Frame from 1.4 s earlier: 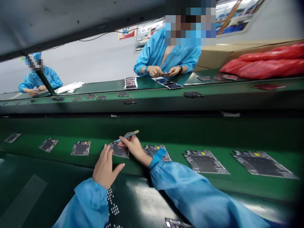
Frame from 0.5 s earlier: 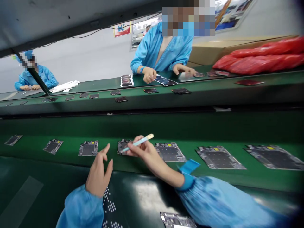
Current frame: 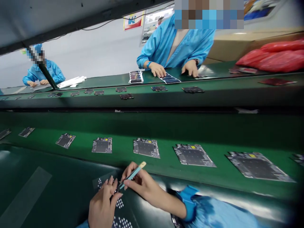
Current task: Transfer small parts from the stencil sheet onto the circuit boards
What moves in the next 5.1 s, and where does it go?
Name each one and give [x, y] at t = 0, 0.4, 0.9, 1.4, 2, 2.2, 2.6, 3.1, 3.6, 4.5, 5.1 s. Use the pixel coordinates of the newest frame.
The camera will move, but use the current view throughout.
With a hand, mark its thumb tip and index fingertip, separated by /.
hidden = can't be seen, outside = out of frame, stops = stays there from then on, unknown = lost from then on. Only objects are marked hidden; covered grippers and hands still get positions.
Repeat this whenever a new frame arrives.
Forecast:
light blue tweezers: [133, 175] [131, 178] [122, 135] [127, 137] [135, 153] [131, 169] [131, 176] [131, 176] [131, 164] [127, 136] [139, 170]
left hand: [119, 194]/[116, 183] [118, 193]/[116, 184] [115, 180]/[108, 173] [121, 161]/[116, 155] [112, 169]/[112, 165] [117, 187]/[115, 176] [117, 189]/[114, 177] [116, 190]/[113, 170] [115, 187]/[112, 170] [121, 156]/[117, 152] [112, 183]/[111, 175]
right hand: [124, 179]/[128, 178] [123, 181]/[127, 180] [114, 135]/[120, 136] [119, 135]/[124, 137] [128, 154]/[133, 153] [123, 173]/[128, 170] [123, 178]/[127, 178] [124, 179]/[128, 179] [123, 165]/[129, 163] [119, 134]/[126, 135] [130, 172]/[135, 168]

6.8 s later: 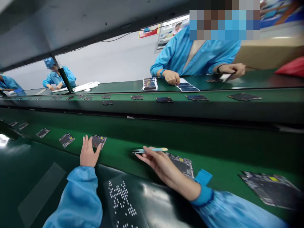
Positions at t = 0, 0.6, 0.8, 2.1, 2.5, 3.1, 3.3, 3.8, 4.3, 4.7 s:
light blue tweezers: [150, 151] [118, 141] [121, 142] outside outside outside outside [163, 227] [148, 224] [147, 223]
clear sheet of white dots: [121, 203] [121, 203] [121, 203] [127, 216] [122, 205] [124, 209] [123, 220] outside outside outside
dark circuit board with yellow label: [98, 141] [114, 150] [116, 151] [173, 175] stops
circuit board with shiny shield: outside outside outside outside outside [160, 214] [160, 215] [150, 225] [157, 209] [157, 209]
left hand: [100, 146]/[96, 139] [117, 162]/[114, 150] [117, 163]/[116, 152] [135, 225]/[131, 196] outside outside/[148, 211] [125, 222]/[122, 194] outside/[126, 206] outside/[123, 211] outside/[124, 212]
right hand: [143, 147]/[148, 151] [111, 139]/[116, 140] [113, 140]/[118, 141] outside outside outside outside/[154, 214] [153, 211]/outside [140, 227]/[140, 227] [139, 227]/outside

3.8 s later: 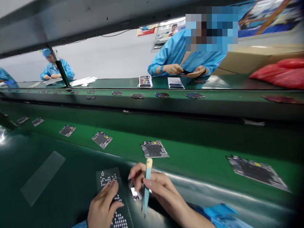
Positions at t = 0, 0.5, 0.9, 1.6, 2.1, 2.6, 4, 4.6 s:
light blue tweezers: [147, 187] [136, 192] [136, 191] [148, 168] [146, 171] [155, 166] [142, 189] [139, 191]
clear sheet of white dots: [113, 201] [115, 200] [113, 200] [106, 189] [106, 189] [106, 189] [117, 200] [117, 203]
circuit board with shiny shield: [138, 189] [144, 180] [144, 180] [139, 189] [136, 194] [135, 192] [214, 168] [214, 168]
left hand: [120, 201]/[119, 180] [118, 201]/[117, 183] [118, 201]/[118, 184] [136, 206]/[138, 189] [130, 204]/[136, 187] [136, 211]/[134, 189] [120, 198]/[121, 180] [118, 197]/[112, 170]
right hand: [141, 176]/[134, 191] [130, 195]/[130, 194] [129, 195]/[129, 198] [142, 168]/[145, 169] [136, 172]/[140, 172] [147, 163]/[152, 165] [135, 190]/[136, 193] [131, 192]/[132, 196]

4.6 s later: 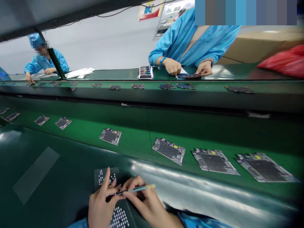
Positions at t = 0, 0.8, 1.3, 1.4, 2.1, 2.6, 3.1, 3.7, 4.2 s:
light blue tweezers: [136, 189] [203, 137] [207, 139] [208, 140] outside [166, 182] [162, 189] [186, 134] [189, 137]
clear sheet of white dots: [113, 201] [131, 167] [131, 167] [131, 167] [131, 167] [135, 190] [135, 193] [120, 166] [120, 166]
left hand: [114, 193]/[108, 166] [165, 176]/[167, 157] [187, 167]/[186, 155] [189, 167]/[187, 157] [195, 161]/[193, 157] [139, 190]/[134, 180] [139, 193]/[137, 183] [154, 172]/[154, 157] [177, 165]/[173, 146]
right hand: [127, 190]/[128, 194] [196, 131]/[204, 135] unknown

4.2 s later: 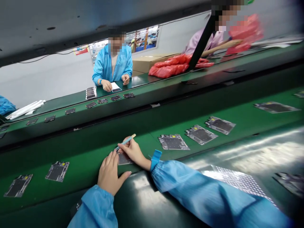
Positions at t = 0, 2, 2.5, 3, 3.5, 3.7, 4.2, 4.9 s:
light blue tweezers: [125, 142] [107, 155] [98, 145] [108, 139] [111, 156] [110, 142] [117, 140] [126, 137]
clear sheet of white dots: [78, 206] hidden [96, 215] [96, 215] outside outside stops
right hand: [117, 144]/[124, 142] [98, 159]/[105, 156] [91, 145]/[97, 144] [100, 138]/[107, 139] [103, 154]/[111, 152] [103, 144]/[110, 141] [111, 141]/[116, 140] [119, 138]/[125, 136]

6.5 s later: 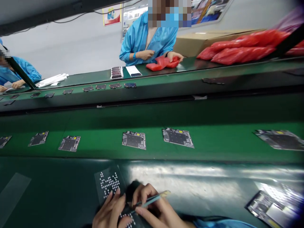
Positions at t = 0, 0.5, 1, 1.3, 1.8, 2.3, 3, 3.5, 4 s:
light blue tweezers: [150, 201] [150, 208] [171, 127] [162, 128] [169, 127] [194, 129] [130, 187] [130, 193] [131, 128]
clear sheet of white dots: [115, 198] [115, 200] [103, 177] [103, 177] [103, 177] [103, 185] [103, 196] [102, 197] [103, 199]
left hand: [126, 215]/[125, 196] [123, 212]/[125, 194] [136, 207]/[134, 179] [153, 153]/[148, 139] [163, 154]/[158, 141] [136, 171]/[130, 149] [112, 206]/[108, 187] [111, 204]/[109, 188] [122, 164]/[118, 148]
right hand: [139, 203]/[141, 204] [137, 214]/[140, 217] [159, 126]/[165, 128] [153, 124]/[160, 126] [159, 125]/[166, 127] [180, 124]/[183, 128] [124, 191]/[125, 191] [122, 198]/[124, 200] [124, 128]/[130, 127]

